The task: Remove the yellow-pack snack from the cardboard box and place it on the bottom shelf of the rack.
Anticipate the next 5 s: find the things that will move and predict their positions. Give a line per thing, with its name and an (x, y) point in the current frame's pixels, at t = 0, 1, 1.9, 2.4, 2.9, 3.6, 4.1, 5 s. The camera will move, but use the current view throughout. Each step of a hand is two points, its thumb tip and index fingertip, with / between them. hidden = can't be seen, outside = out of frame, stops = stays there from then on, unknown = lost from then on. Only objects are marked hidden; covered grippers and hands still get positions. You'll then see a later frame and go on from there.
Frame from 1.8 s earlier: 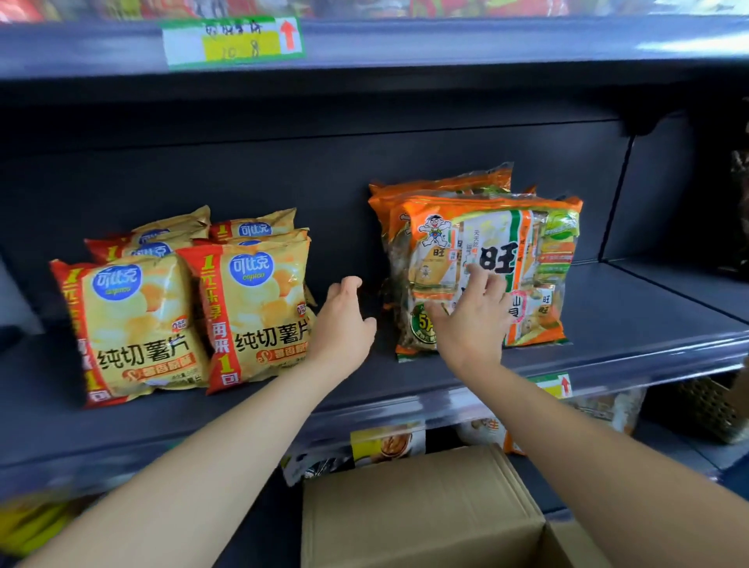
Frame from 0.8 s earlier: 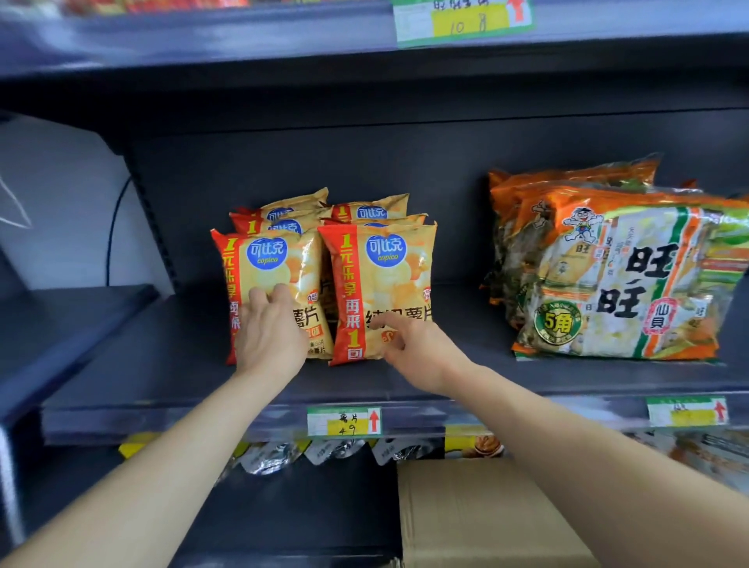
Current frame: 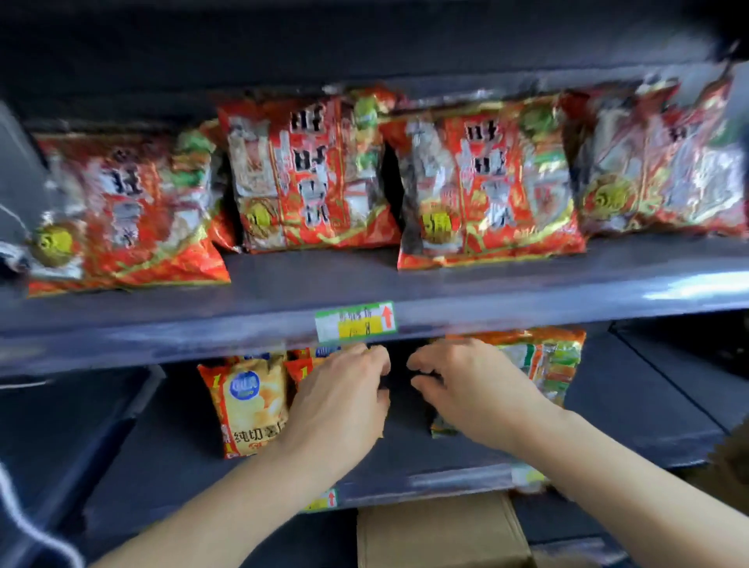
red snow cracker bag: (129, 211) (78, 162) (150, 228) (150, 225) (169, 231) stops
red snow cracker bag: (310, 170) (310, 170) (306, 198) (310, 204) (313, 195) (316, 214) stops
red snow cracker bag: (487, 182) (487, 182) (487, 182) (487, 182) (485, 185) (485, 201) (489, 173) (488, 195)
left hand: (385, 373)/(388, 356) (100, 245)/(129, 240) (156, 256)/(180, 245) (150, 255)/(178, 238) (300, 221)/(312, 216) (391, 220)/(401, 218) (482, 212)/(494, 209) (526, 223)/(537, 193)
right hand: (416, 369)/(412, 367) (282, 195)/(276, 192) (289, 228)/(277, 204) (305, 230)/(297, 211) (469, 233)/(456, 225) (480, 233)/(457, 235) (604, 217)/(584, 218) (694, 212)/(650, 205)

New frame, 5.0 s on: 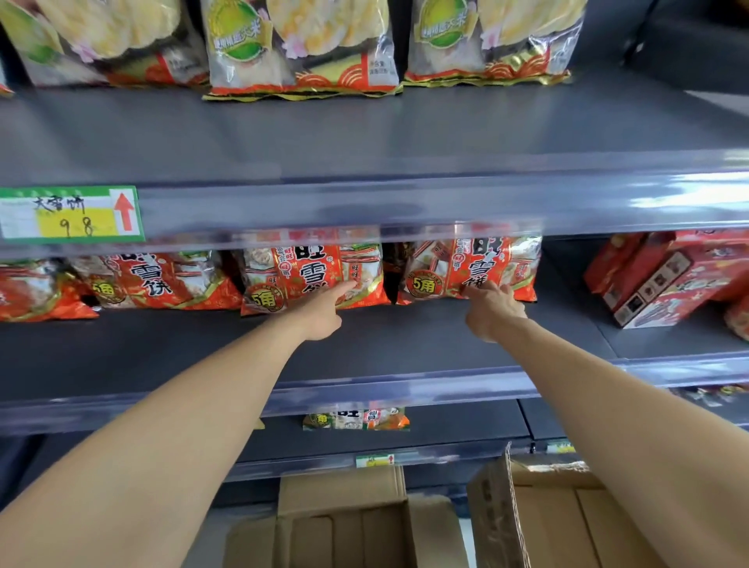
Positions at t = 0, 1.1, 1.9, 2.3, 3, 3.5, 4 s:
red snow cracker bag: (314, 275) (266, 278) stops
red snow cracker bag: (470, 267) (423, 271) stops
large pale snow cracker bag: (105, 41) (105, 41) outside outside outside stops
large pale snow cracker bag: (302, 47) (302, 47) outside outside outside stops
left hand: (332, 315)/(356, 277) (20, 40)/(74, 44) (63, 21)/outside outside outside outside outside
right hand: (479, 311)/(462, 289) (194, 35)/(203, 33) (271, 62)/(260, 41) (181, 16)/(181, 13) outside outside outside

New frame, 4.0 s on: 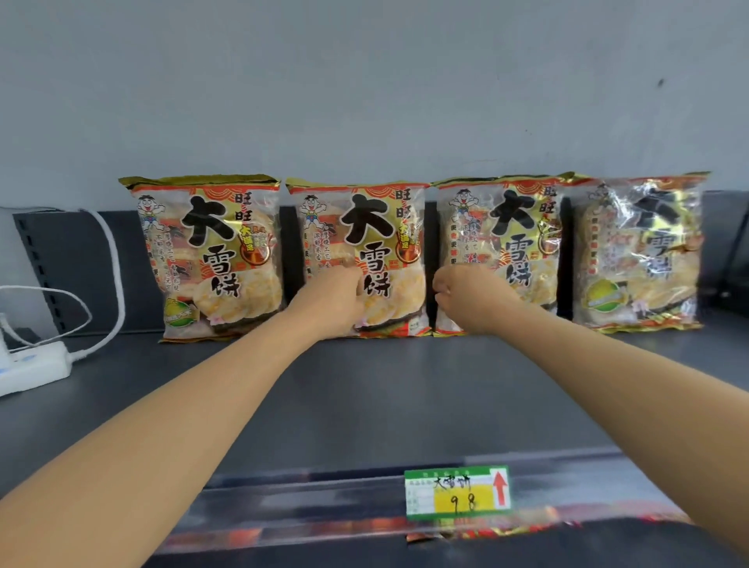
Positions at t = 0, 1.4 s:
left hand: (360, 296)/(359, 294) (669, 402)/(662, 380)
right hand: (446, 289)/(437, 289) (675, 390)/(639, 369)

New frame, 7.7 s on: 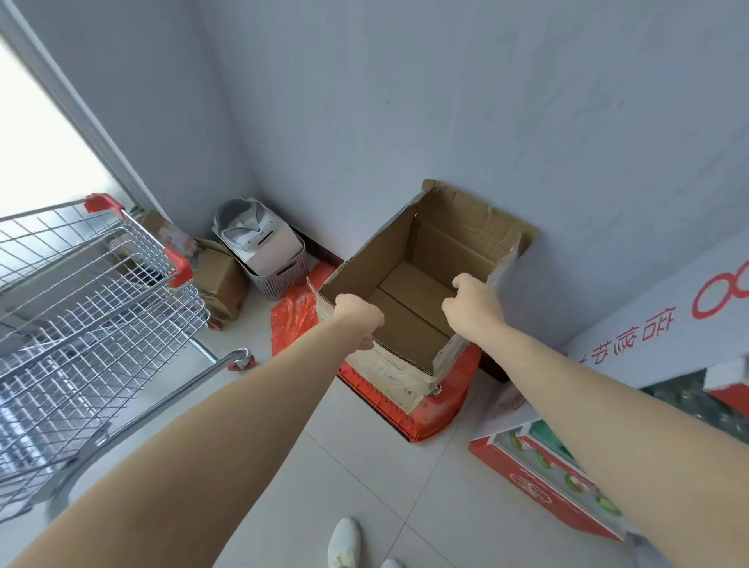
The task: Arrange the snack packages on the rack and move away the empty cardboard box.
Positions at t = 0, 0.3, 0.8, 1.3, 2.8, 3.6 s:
worn cardboard box: (424, 287) (436, 307) (436, 307) hidden hidden hidden
left hand: (377, 322)/(372, 320) (344, 332)/(342, 329) outside unknown
right hand: (454, 295)/(458, 285) (409, 290)/(404, 279) (227, 546)/(230, 509) unknown

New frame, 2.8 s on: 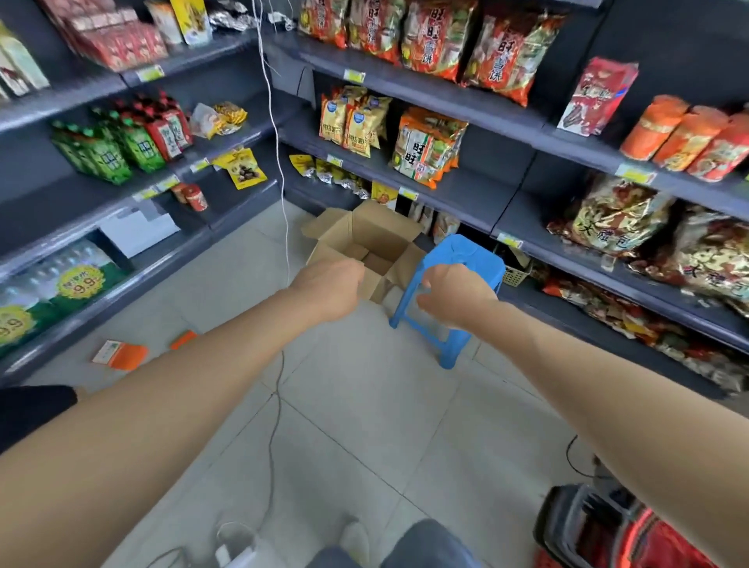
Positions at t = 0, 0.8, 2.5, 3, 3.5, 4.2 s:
light brown cardboard box with open flaps: (365, 248) (365, 248) (348, 219) (366, 152) (456, 140) hidden
left hand: (341, 289)/(349, 286) (358, 204)/(358, 207) unknown
right hand: (428, 294)/(428, 289) (395, 200)/(400, 204) (376, 231)/(378, 230) (398, 165)/(405, 155) (464, 170)/(472, 168) unknown

